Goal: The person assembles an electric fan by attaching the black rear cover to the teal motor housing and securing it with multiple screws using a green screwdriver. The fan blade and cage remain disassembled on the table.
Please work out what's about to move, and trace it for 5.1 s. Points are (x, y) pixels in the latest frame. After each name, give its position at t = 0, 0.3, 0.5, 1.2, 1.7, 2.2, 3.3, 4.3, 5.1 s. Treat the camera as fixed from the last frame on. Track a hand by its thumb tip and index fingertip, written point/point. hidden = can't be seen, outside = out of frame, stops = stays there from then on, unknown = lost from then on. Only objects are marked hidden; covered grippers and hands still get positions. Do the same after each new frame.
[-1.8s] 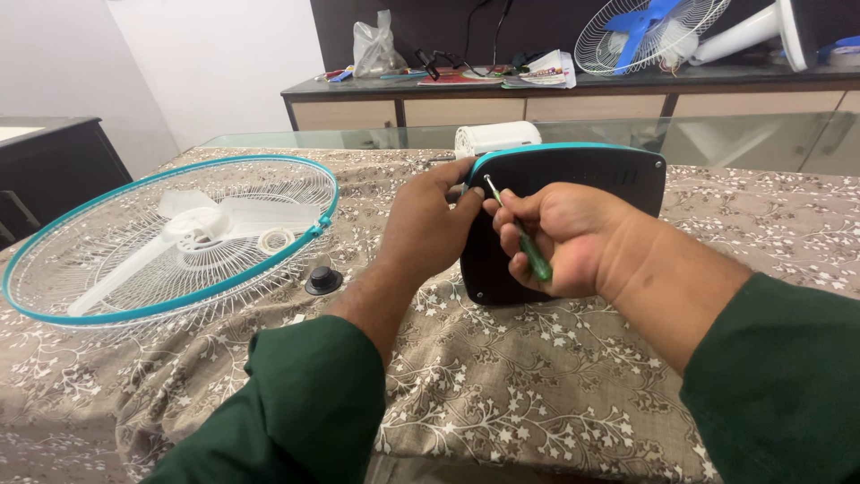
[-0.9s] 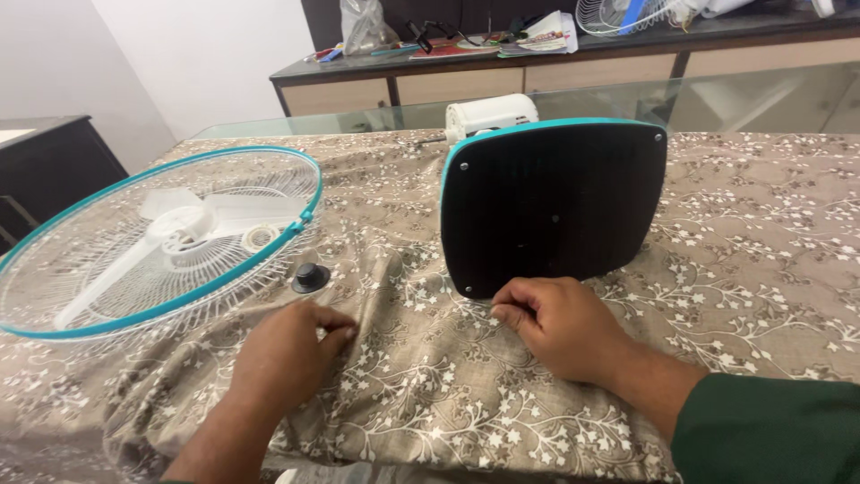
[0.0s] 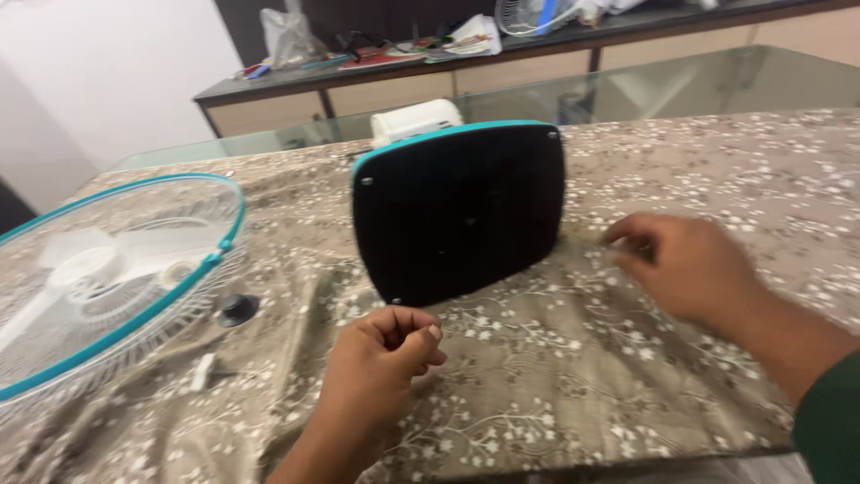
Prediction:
green screwdriver: hidden (741, 260) (758, 265) (773, 274) (773, 274) (773, 274) (773, 274) (745, 228) (583, 278)
small silver screw: hidden hidden hidden (618, 298) (563, 248) (538, 259) stops
left hand: (434, 331)/(437, 339) (538, 298)/(539, 302) (604, 284)/(599, 287) (605, 291)/(619, 315) (416, 252)/(328, 226) (415, 267)/(367, 248) (397, 258)/(366, 244) stops
right hand: (605, 264)/(609, 249) (728, 265)/(730, 252) (735, 263)/(746, 247) (615, 300)/(607, 298) (567, 254)/(568, 253) (547, 259)/(551, 253) (549, 256)/(548, 248) (737, 245)/(728, 234) (577, 286)/(575, 270)

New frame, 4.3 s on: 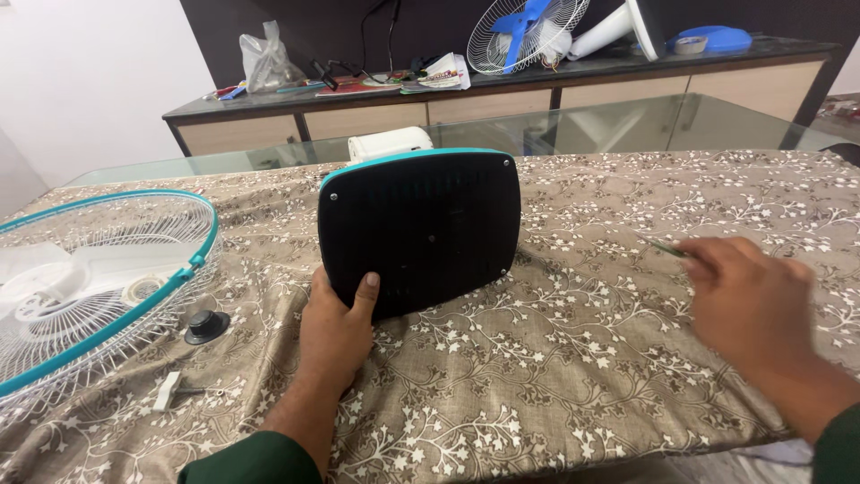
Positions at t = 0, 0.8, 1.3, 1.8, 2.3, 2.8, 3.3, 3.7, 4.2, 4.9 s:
green screwdriver: (685, 255) (545, 299) (544, 300) (546, 299) (539, 292) (533, 286) (531, 285) (538, 292) (527, 289) (525, 284)
right hand: (680, 270)/(672, 261) (540, 306)/(539, 292) (535, 305)/(539, 293) (535, 305)/(539, 291) (535, 290)/(541, 287) (533, 291)/(540, 285) (530, 291)/(537, 280) (533, 282)/(531, 295) (532, 284)/(531, 289) (534, 287)/(535, 283)

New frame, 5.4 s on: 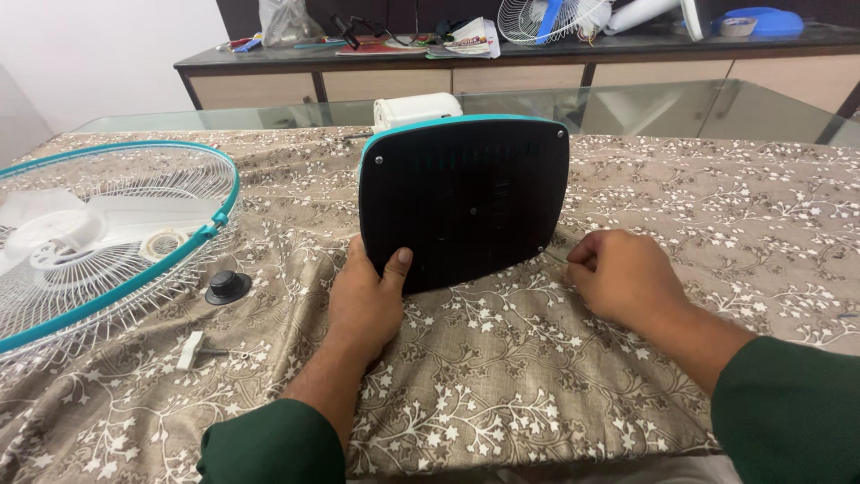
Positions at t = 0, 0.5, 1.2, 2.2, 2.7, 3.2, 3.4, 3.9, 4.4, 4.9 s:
green screwdriver: (568, 265) (583, 277) (581, 275) (566, 267) (580, 275) (595, 263) (606, 227) (602, 154) (595, 154) (595, 155)
left hand: (407, 248)/(380, 240) (407, 250)/(382, 238) (408, 250)/(383, 242) (408, 250)/(382, 240) (408, 249)/(382, 235) (414, 246)/(364, 226) (412, 219)/(338, 178) (530, 165)/(503, 95) (524, 170)/(501, 113) (526, 171)/(503, 116)
right hand: (572, 274)/(579, 266) (569, 257)/(567, 268) (570, 261)/(566, 266) (566, 271)/(568, 266) (569, 261)/(559, 270) (582, 246)/(575, 259) (597, 210)/(590, 221) (594, 159)/(596, 149) (593, 157)/(590, 148) (589, 155)/(587, 148)

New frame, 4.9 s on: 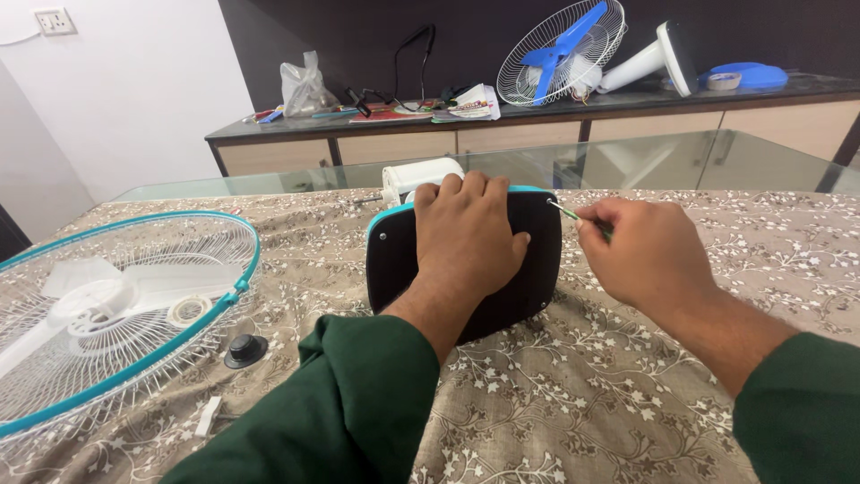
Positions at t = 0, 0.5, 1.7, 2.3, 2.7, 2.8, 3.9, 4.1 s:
green screwdriver: (587, 223) (592, 236) (425, 380) (416, 371) (433, 381) (430, 382) (413, 372) (412, 372)
left hand: (522, 241)/(497, 190) (509, 242)/(499, 192) (382, 361)/(369, 311) (383, 359)/(376, 317) (384, 360)/(380, 328) (384, 360)/(379, 324) (386, 361)/(378, 313) (385, 362)/(381, 322)
right hand: (582, 225)/(580, 216) (586, 220)/(575, 228) (414, 382)/(422, 371) (416, 377)/(422, 381) (416, 362)/(415, 372) (414, 363)/(413, 373) (414, 375)/(422, 375) (412, 375)/(413, 385)

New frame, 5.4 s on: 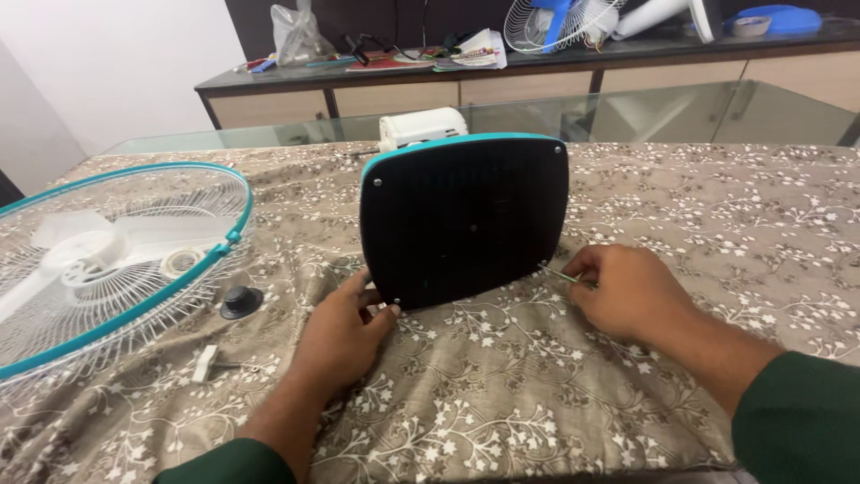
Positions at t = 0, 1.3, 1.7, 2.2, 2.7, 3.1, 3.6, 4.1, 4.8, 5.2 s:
green screwdriver: (575, 281) (571, 279) (564, 275) (579, 288) (439, 330) (429, 337) (429, 336) (426, 320) (454, 281) (422, 212)
left hand: (397, 310)/(381, 268) (437, 273)/(411, 239) (431, 269)/(414, 247) (423, 260)/(412, 246) (334, 237)/(400, 237) (345, 235)/(400, 242) (350, 239)/(406, 243) (365, 238)/(409, 256) (358, 236)/(386, 230) (377, 206)/(366, 172)
right hand: (571, 294)/(573, 277) (571, 285)/(572, 276) (572, 277)/(565, 285) (569, 273)/(558, 284) (435, 341)/(436, 323) (420, 347)/(423, 324) (416, 342)/(422, 327) (420, 324)/(421, 329) (443, 267)/(430, 275) (429, 225)/(426, 213)

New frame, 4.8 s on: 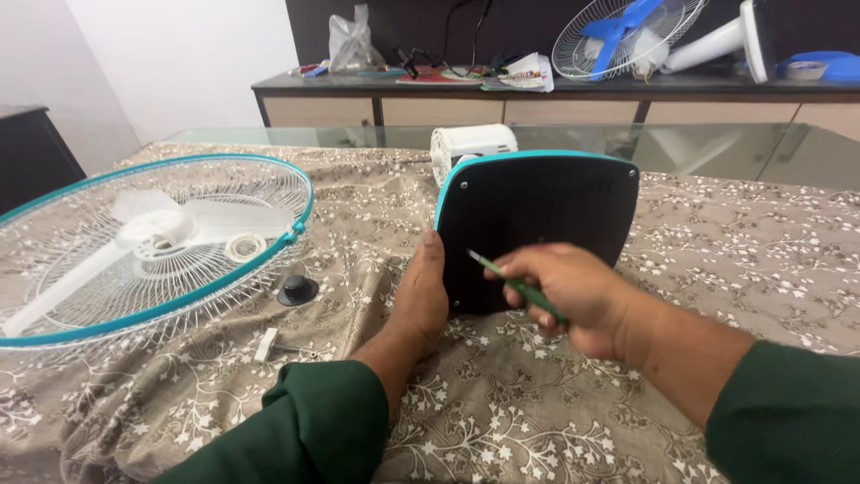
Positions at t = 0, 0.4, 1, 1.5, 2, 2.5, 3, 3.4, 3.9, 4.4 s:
green screwdriver: (520, 286) (502, 215) (495, 211) (498, 206) (508, 213) (495, 211) (498, 204) (486, 199) (541, 225) (661, 203)
left hand: (428, 233)/(448, 231) (457, 205)/(446, 173) (464, 200)/(469, 174) (468, 197)/(471, 176) (468, 198)/(470, 178) (457, 197)/(458, 176) (457, 196)/(462, 173) (460, 193)/(461, 173) (472, 189)/(447, 147) (626, 196)/(611, 138)
right hand: (511, 272)/(495, 279) (510, 228)/(504, 217) (498, 220)/(499, 204) (500, 213)/(501, 205) (500, 200)/(491, 208) (496, 212)/(497, 220) (493, 211)/(498, 203) (495, 203)/(501, 205) (540, 206)/(528, 226) (665, 211)/(660, 212)

